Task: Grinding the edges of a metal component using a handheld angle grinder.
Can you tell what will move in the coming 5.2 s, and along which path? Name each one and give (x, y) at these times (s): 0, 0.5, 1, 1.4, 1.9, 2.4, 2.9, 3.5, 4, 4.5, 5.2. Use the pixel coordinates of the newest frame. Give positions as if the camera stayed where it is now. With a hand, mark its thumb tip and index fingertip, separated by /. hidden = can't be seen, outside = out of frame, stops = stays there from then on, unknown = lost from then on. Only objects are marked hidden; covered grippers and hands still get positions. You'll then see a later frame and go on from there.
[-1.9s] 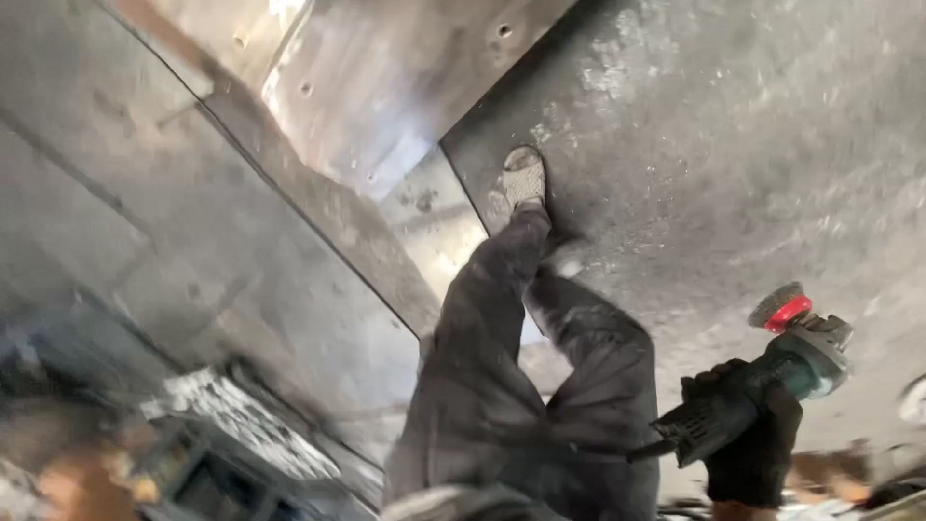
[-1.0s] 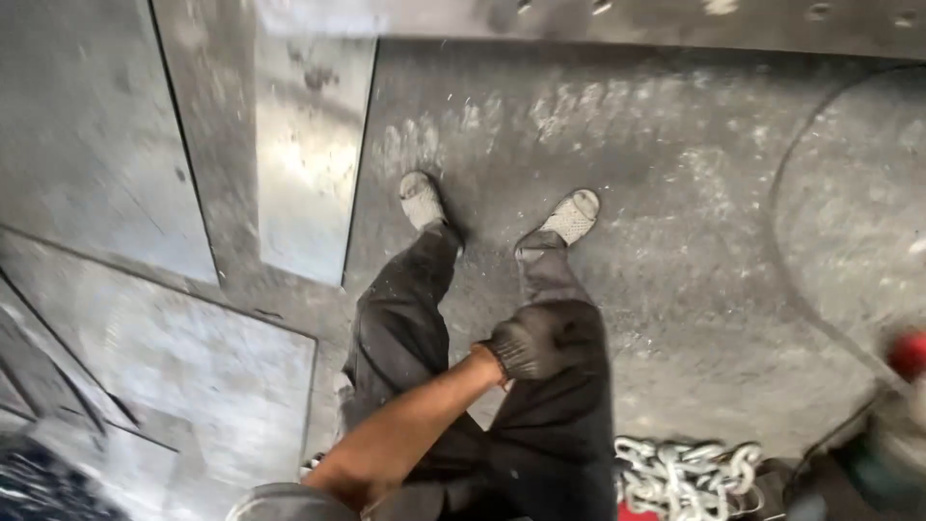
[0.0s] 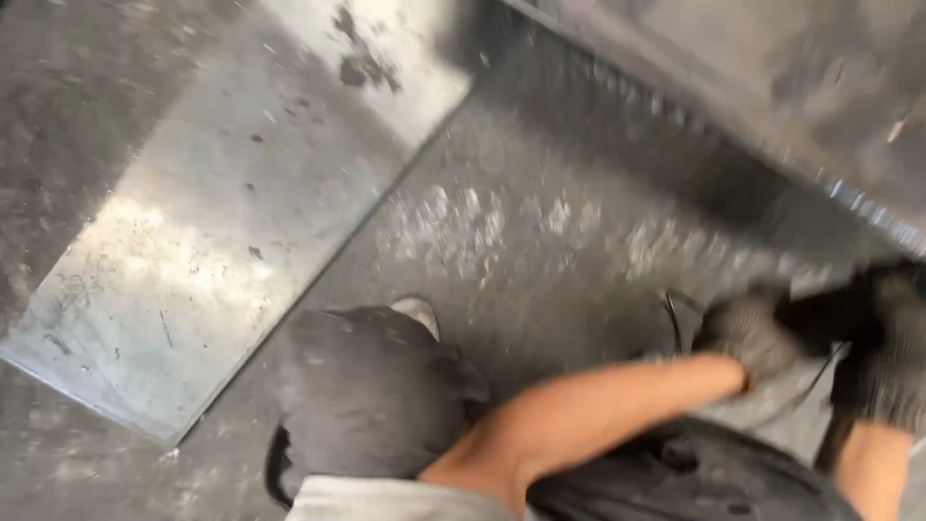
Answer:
angle grinder with red wire cup brush: (854, 307) (808, 201) (513, 135) (434, 51) outside (486, 52) (626, 127) (513, 44) (653, 145) (458, 31) (469, 27)
left hand: (810, 359)/(793, 295) (758, 336)/(763, 305) (566, 204)/(553, 196) (474, 92)/(470, 94) (458, 29)/(462, 47) (513, 85)/(503, 100) (661, 150)/(631, 168) (548, 63)/(526, 89) (683, 172)/(641, 200) (496, 60)/(493, 73) (516, 67)/(509, 48)

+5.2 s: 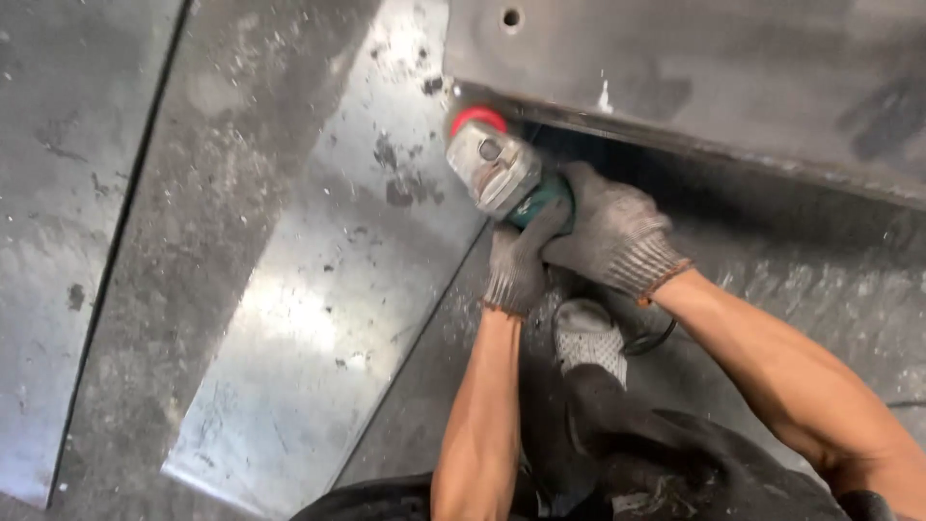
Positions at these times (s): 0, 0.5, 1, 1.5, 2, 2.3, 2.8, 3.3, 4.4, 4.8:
angle grinder with red wire cup brush: (502, 174) (498, 181) (542, 186) (528, 184) (818, 263) (618, 206) (566, 189) (515, 193) (702, 198) (575, 192)
left hand: (556, 210)/(548, 182) (569, 215)/(561, 198) (606, 230)/(587, 203) (593, 218)/(589, 200) (859, 322)/(840, 281) (681, 252)/(666, 217) (631, 234)/(606, 200) (581, 209)/(567, 184) (772, 255)/(723, 203) (647, 229)/(618, 193)
right hand: (544, 254)/(564, 180) (550, 249)/(570, 171) (576, 253)/(598, 174) (574, 253)/(595, 169) (770, 322)/(835, 284) (647, 269)/(688, 200) (593, 259)/(620, 186) (561, 257)/(578, 179) (702, 269)/(747, 197) (608, 269)/(630, 189)

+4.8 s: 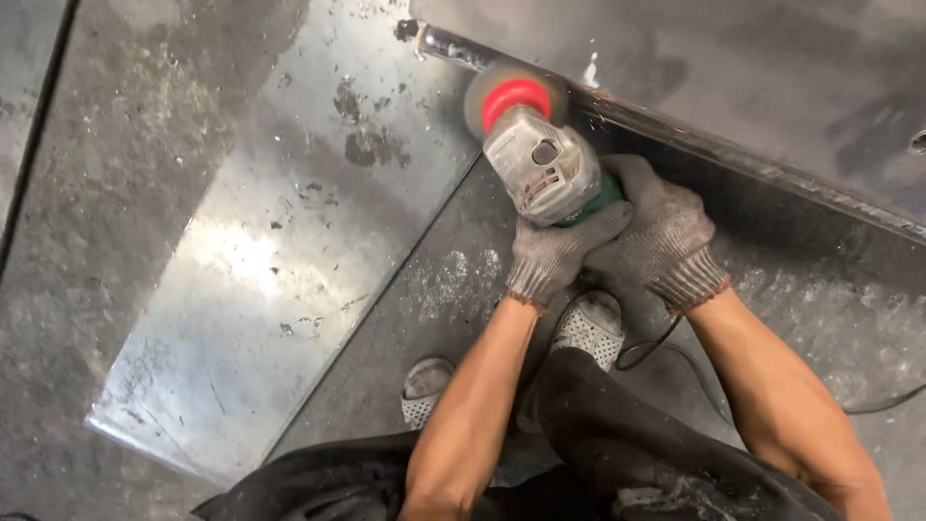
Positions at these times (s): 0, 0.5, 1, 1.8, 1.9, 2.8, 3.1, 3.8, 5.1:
angle grinder with red wire cup brush: (547, 171) (558, 177) (529, 152) (572, 179) (583, 178) (621, 181) (611, 182) (646, 211) (691, 218)
left hand: (616, 220)/(592, 176) (632, 220)/(604, 182) (603, 193)/(586, 171) (637, 211)/(624, 190) (657, 226)/(636, 191) (695, 233)/(672, 193) (687, 230)/(661, 197) (721, 255)/(701, 239) (764, 269)/(744, 243)
right hand: (571, 257)/(605, 173) (591, 245)/(624, 170) (572, 238)/(600, 155) (618, 260)/(645, 177) (620, 259)/(649, 173) (647, 267)/(683, 181) (647, 266)/(678, 181) (677, 287)/(713, 202) (712, 293)/(751, 226)

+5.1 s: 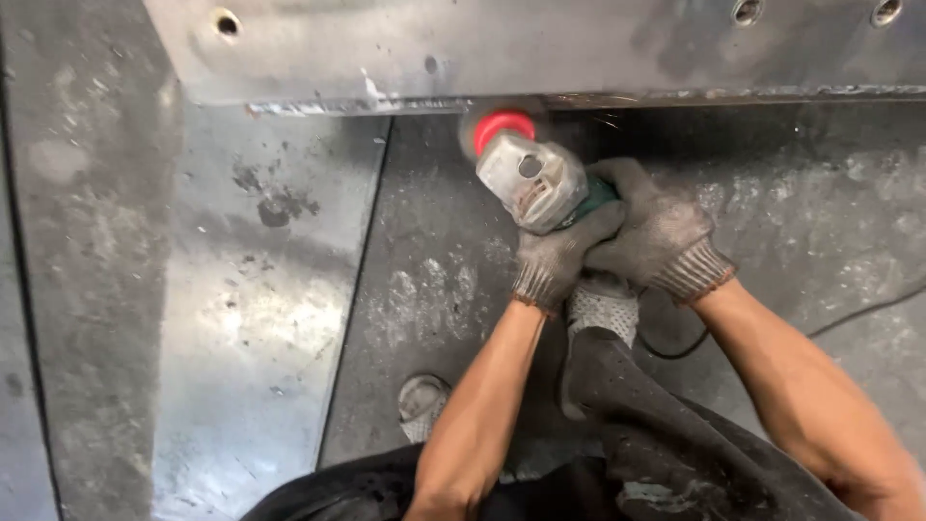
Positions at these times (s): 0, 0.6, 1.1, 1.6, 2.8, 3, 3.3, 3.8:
angle grinder with red wire cup brush: (540, 184) (567, 190) (591, 181) (615, 186) (658, 217) (559, 221) (552, 187) outside
left hand: (618, 213)/(602, 189) (641, 221)/(616, 185) (672, 224)/(647, 199) (689, 230)/(665, 194) (733, 287)/(707, 247) (633, 272)/(613, 241) (625, 217)/(606, 188) outside/(913, 233)
right hand: (587, 250)/(606, 168) (606, 257)/(623, 174) (626, 251)/(653, 167) (638, 260)/(664, 175) (670, 313)/(717, 233) (603, 311)/(631, 225) (612, 279)/(634, 189) (902, 277)/outside

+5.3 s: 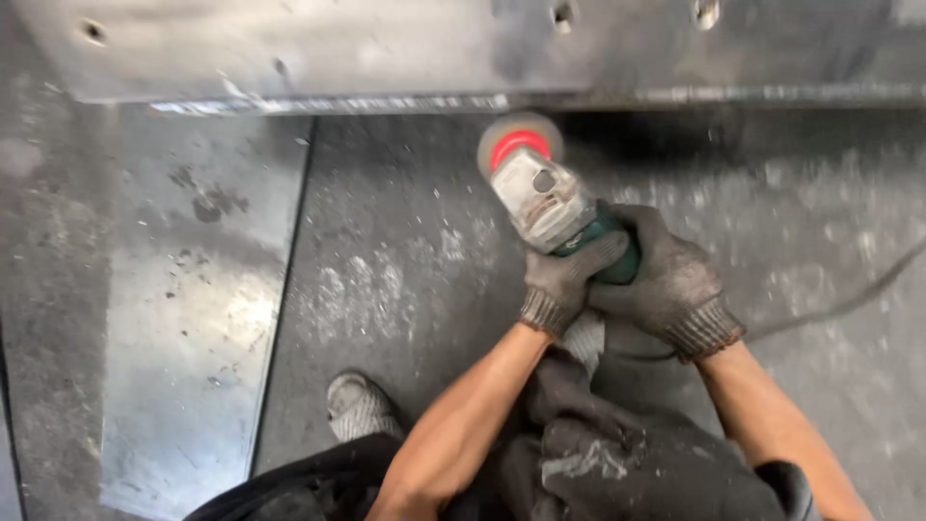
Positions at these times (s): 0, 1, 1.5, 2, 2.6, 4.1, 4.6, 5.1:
angle grinder with red wire cup brush: (550, 205) (535, 170) (551, 169) (574, 181) (594, 171) (652, 173) (688, 186) (698, 175)
left hand: (618, 243)/(598, 209) (607, 209)/(580, 182) (622, 205)/(597, 179) (644, 217)/(617, 183) (660, 219)/(629, 189) (725, 223)/(701, 197) (758, 236)/(732, 205) (774, 230)/(747, 200)
right hand: (589, 291)/(627, 212) (575, 264)/(600, 172) (585, 254)/(619, 169) (605, 257)/(642, 164) (613, 273)/(650, 188) (663, 263)/(713, 192) (683, 279)/(740, 205) (697, 267)/(754, 203)

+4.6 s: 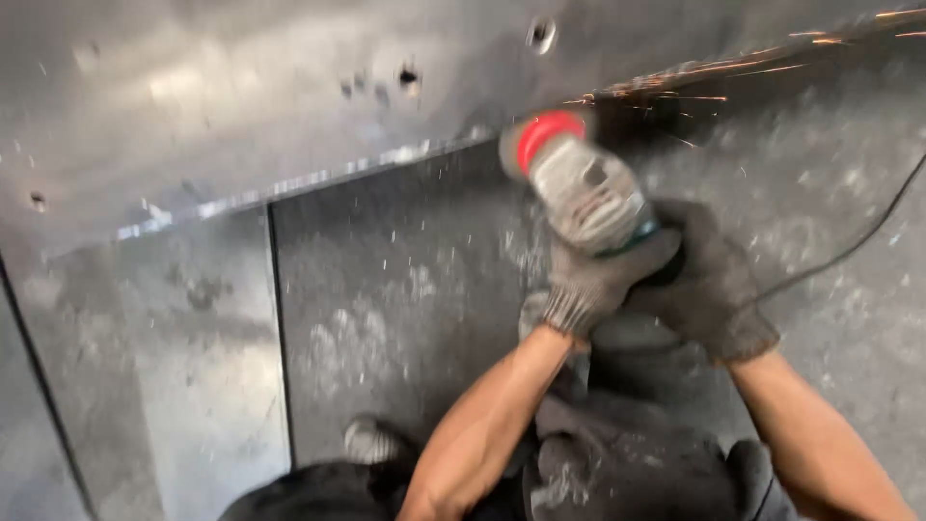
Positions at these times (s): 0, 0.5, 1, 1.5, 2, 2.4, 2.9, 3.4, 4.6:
angle grinder with red wire cup brush: (593, 200) (605, 184) (647, 182) (655, 182) (686, 172) (693, 169) (622, 204) (535, 219) (334, 251)
left hand: (660, 241)/(636, 212) (679, 230)/(657, 200) (709, 241)/(683, 211) (727, 238)/(703, 203) (755, 228)/(727, 198) (751, 223)/(722, 195) (685, 259)/(663, 227) (611, 255)/(590, 224) (409, 265)/(385, 233)
right hand: (617, 289)/(654, 205) (630, 273)/(671, 198) (648, 283)/(689, 212) (663, 271)/(716, 205) (675, 270)/(731, 209) (673, 257)/(741, 199) (626, 289)/(685, 216) (591, 304)/(606, 204) (416, 315)/(404, 225)

